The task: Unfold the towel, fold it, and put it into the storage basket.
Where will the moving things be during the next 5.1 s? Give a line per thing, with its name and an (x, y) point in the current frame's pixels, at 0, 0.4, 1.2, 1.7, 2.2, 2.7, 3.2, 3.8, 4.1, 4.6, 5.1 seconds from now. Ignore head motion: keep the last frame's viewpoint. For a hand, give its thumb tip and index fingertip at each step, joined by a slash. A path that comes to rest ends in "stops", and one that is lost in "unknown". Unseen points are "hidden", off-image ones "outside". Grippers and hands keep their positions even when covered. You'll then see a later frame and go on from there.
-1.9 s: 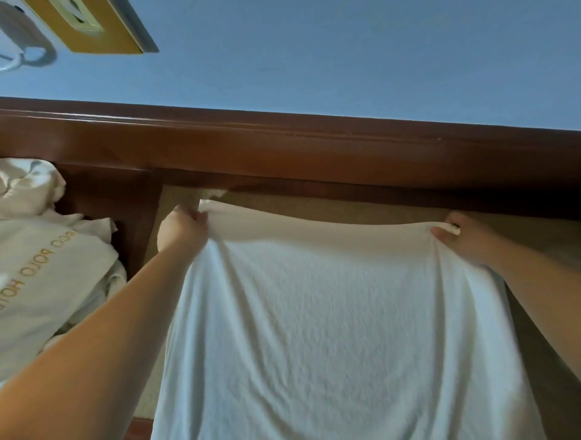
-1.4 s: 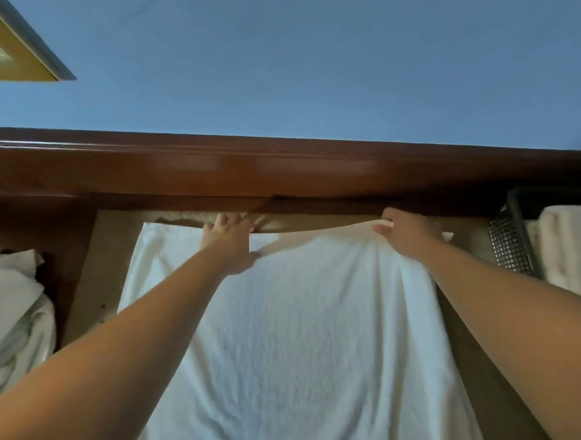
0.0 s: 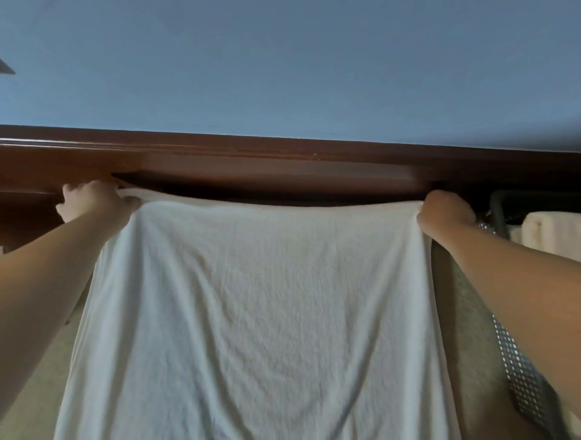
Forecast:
white hotel towel: (263, 322) (269, 327) (265, 336) (249, 343) (237, 355) (262, 365) (264, 365) (269, 367) (263, 369) (264, 387) (282, 388)
left hand: (136, 196)/(114, 193) (115, 206)/(104, 219) (103, 257)/(91, 266) (70, 423)/(60, 427) outside outside/(100, 418) (307, 430)/(288, 380) (308, 429)/(290, 380) (309, 430)/(288, 382) outside outside/(325, 437)
right hand: (435, 217)/(433, 219) (430, 209)/(443, 211) (278, 268)/(302, 243) (278, 268)/(301, 244) (231, 401)/(225, 362) (378, 392)/(385, 362) (446, 412)/(448, 410) (450, 414)/(456, 416) outside outside outside

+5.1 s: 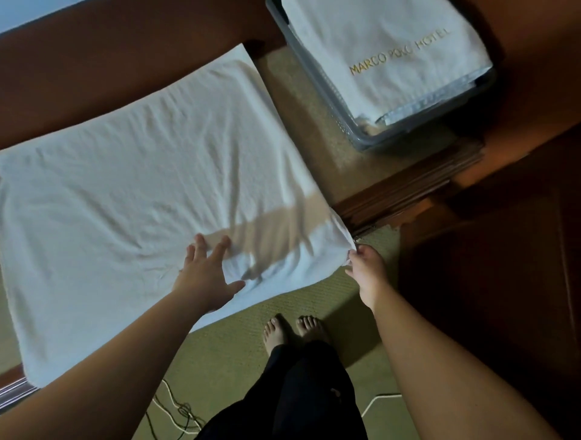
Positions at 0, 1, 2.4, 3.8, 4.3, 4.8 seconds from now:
white hotel towel: (163, 209) (165, 217) (135, 216) (155, 192) (152, 198) (143, 208)
left hand: (244, 281)/(225, 234) (247, 277)/(226, 236) (235, 263)/(222, 231) (232, 213)/(202, 188) stops
right hand: (350, 253)/(346, 257) (371, 274)/(368, 276) (345, 233)/(342, 235) (263, 81)/(262, 79) (288, 123)/(288, 122) (307, 170)/(313, 169)

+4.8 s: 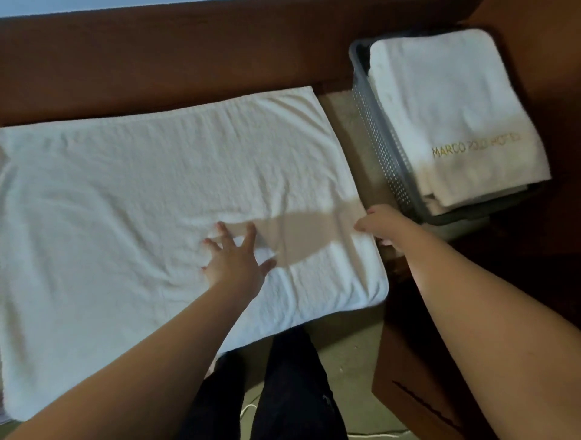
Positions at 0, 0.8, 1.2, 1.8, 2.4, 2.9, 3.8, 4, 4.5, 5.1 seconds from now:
white hotel towel: (182, 231) (194, 233) (159, 240) (133, 236) (171, 251) (214, 244) (219, 230) stops
left hand: (276, 258)/(251, 221) (186, 326)/(187, 290) (26, 310)/(24, 278) outside (61, 135)/(64, 140) (139, 173)/(190, 175) (141, 146)/(143, 138) (134, 144)/(141, 128) (132, 141)/(140, 133) (132, 144)/(138, 134)
right hand: (355, 226)/(359, 224) (361, 269)/(375, 253) (123, 335)/(126, 320) (16, 395)/(10, 371) (144, 366)/(149, 364) (188, 346)/(201, 337) (182, 370)/(194, 372) (181, 379)/(188, 382) (192, 378)/(203, 389) (205, 405)/(226, 413)

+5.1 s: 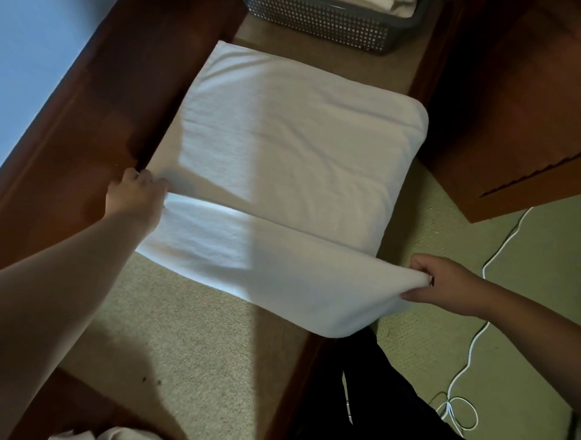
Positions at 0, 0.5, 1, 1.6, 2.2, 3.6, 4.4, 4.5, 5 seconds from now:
white hotel towel: (281, 191) (280, 192) (282, 191) (274, 190) (290, 178) (290, 172) (296, 173) (298, 173) (305, 170)
left hand: (157, 205)/(153, 194) (150, 203)/(151, 193) (155, 201)/(156, 190) (141, 167)/(148, 158) (152, 110)/(163, 108) (256, 146)/(259, 144) (218, 129)/(222, 127) (218, 128)/(221, 127) (197, 116)/(201, 114)
right hand: (403, 297)/(423, 283) (431, 303)/(427, 296) (442, 292)/(434, 290) (445, 271)/(431, 264) (461, 218)/(455, 213) (353, 170)/(369, 182) (374, 181)/(397, 194) (379, 178)/(395, 197) (397, 166)/(412, 188)

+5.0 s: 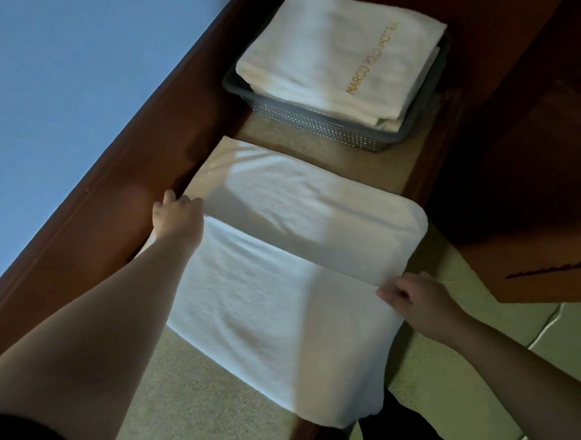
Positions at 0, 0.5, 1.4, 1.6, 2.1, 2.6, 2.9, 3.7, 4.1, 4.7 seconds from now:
white hotel towel: (286, 277) (293, 268) (262, 306) (254, 323) (264, 328) (254, 326) (252, 324) (266, 328) (276, 336) (296, 353)
left hand: (189, 216)/(194, 212) (290, 189)/(313, 163) (190, 219)/(200, 198) (149, 255)/(156, 229) (145, 307)/(135, 291) (151, 292)/(155, 299) (246, 343)/(240, 350) outside (346, 423)/(355, 418) outside
right hand: (380, 286)/(400, 305) (397, 231)/(413, 197) (374, 313)/(376, 306) (359, 369)/(350, 360) outside/(327, 402) outside/(320, 437) (366, 357)/(367, 322) (374, 349)/(383, 347) (384, 334)/(396, 340) (412, 358)/(404, 354)

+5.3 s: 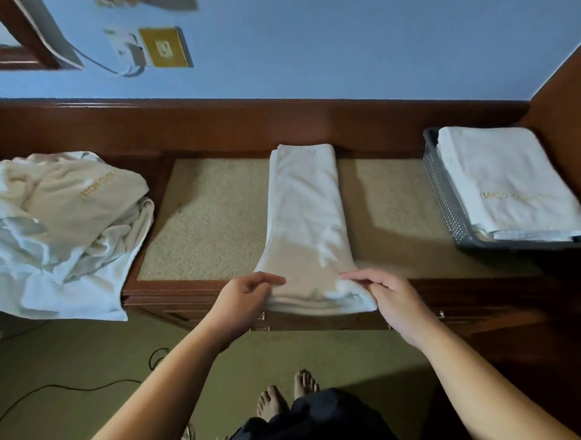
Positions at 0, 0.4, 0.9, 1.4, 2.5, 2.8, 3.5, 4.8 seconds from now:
white hotel towel: (309, 236) (317, 182) (315, 168) (307, 177) (307, 189) (305, 174) (306, 183) (314, 198)
left hand: (266, 286)/(285, 282) (287, 216)/(290, 200) (289, 141)/(287, 144) (284, 127)/(278, 132) (295, 165)/(289, 152) (304, 182)/(294, 168) (287, 226)/(290, 194) (281, 160)/(286, 152)
right hand: (367, 286)/(341, 278) (361, 219)/(361, 195) (364, 153)/(361, 154) (339, 129)/(339, 132) (312, 166)/(317, 154) (315, 181)/(316, 171) (327, 232)/(321, 204) (345, 156)/(339, 150)

